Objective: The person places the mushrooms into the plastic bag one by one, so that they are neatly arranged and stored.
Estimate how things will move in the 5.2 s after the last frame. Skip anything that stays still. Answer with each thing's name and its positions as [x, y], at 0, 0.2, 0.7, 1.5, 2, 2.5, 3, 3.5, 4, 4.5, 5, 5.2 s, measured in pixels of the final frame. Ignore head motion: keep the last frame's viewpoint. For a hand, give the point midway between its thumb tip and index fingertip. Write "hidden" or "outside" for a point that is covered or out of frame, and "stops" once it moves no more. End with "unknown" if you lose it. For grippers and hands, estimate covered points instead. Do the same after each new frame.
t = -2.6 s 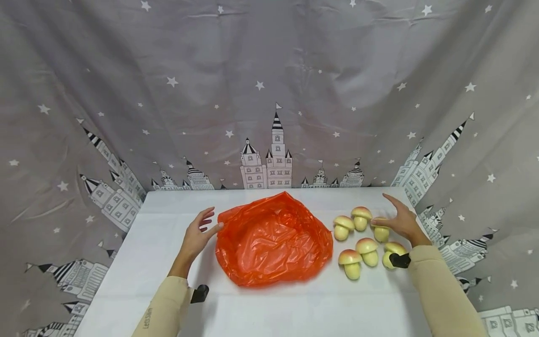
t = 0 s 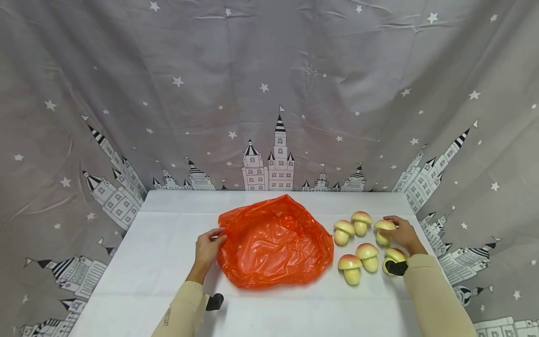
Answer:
yellow toy mushroom: [384, 232] [384, 229] [383, 223] [368, 218] [355, 219] [343, 220] [327, 220] [311, 220] [298, 219] [283, 221] [269, 223] [265, 224]
right hand: [371, 224] [373, 221] [373, 216] [358, 210] [345, 212] [332, 213] [317, 213] [300, 214] [288, 212] [273, 214] [259, 217] [256, 217]

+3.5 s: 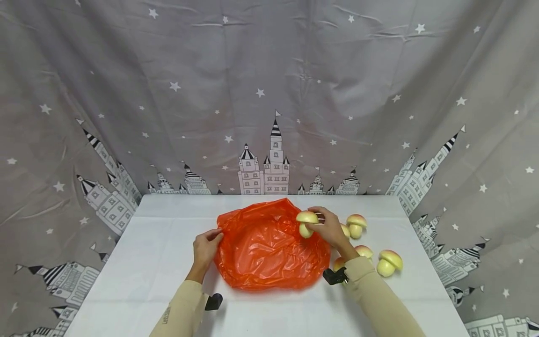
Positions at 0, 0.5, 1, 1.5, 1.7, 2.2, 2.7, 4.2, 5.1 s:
yellow toy mushroom: [307, 223] [294, 221] [279, 223] [265, 226] [262, 227] [253, 231] stops
right hand: [296, 216] [285, 215] [269, 217] [255, 220] [252, 220] [244, 224] [244, 223] [299, 207] [340, 217]

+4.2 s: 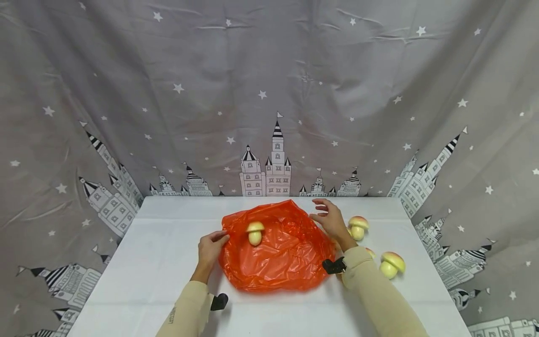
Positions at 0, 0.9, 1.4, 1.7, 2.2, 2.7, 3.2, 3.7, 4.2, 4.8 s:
yellow toy mushroom: [358, 227] [358, 227] [357, 228] [357, 228] [358, 228] [361, 224] [360, 221] [351, 220] [340, 219] [321, 219]
right hand: [301, 208] [342, 217] [345, 224] [347, 222] [349, 222] [351, 218] [350, 214] [341, 214] [329, 212] [311, 213]

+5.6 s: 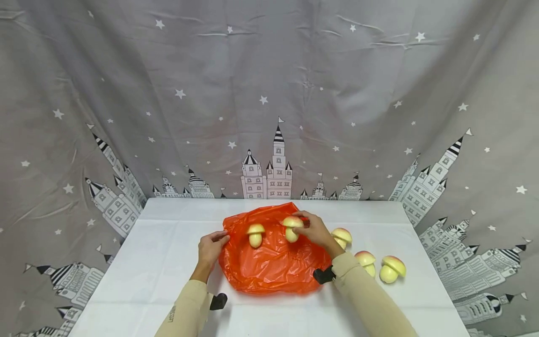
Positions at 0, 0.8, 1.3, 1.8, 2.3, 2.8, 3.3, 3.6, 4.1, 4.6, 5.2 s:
yellow toy mushroom: [292, 227] [275, 233] stops
right hand: [282, 222] [265, 225] [264, 226] [265, 222] [281, 216] [302, 210] [323, 216] [328, 224] [329, 233] [330, 232] [331, 224]

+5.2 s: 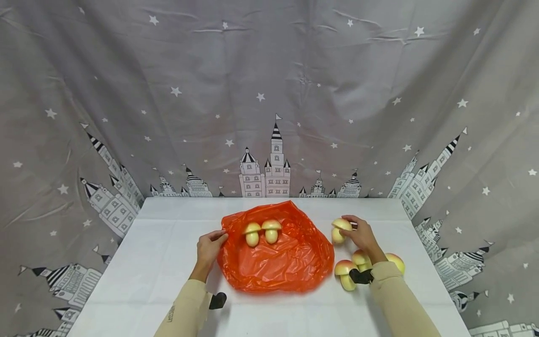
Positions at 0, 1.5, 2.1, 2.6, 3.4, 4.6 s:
yellow toy mushroom: [340, 230] [314, 222] [297, 229] [293, 229] stops
right hand: [330, 223] [305, 216] [289, 223] [283, 223] [281, 225] [302, 222]

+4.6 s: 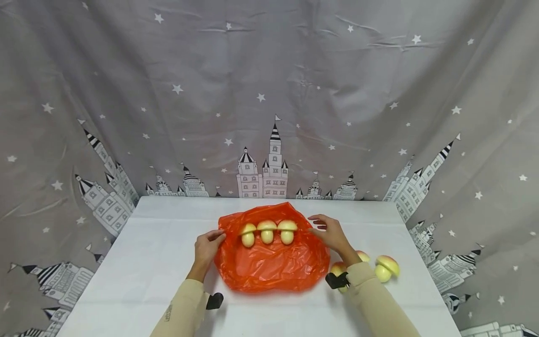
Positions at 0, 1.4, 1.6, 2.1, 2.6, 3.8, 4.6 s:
yellow toy mushroom: [362, 257] [362, 257] [361, 265] [359, 263] [357, 259] [330, 236] [309, 235]
right hand: [299, 223] [338, 254] [341, 256] [339, 254] [339, 250] [314, 228] [293, 229]

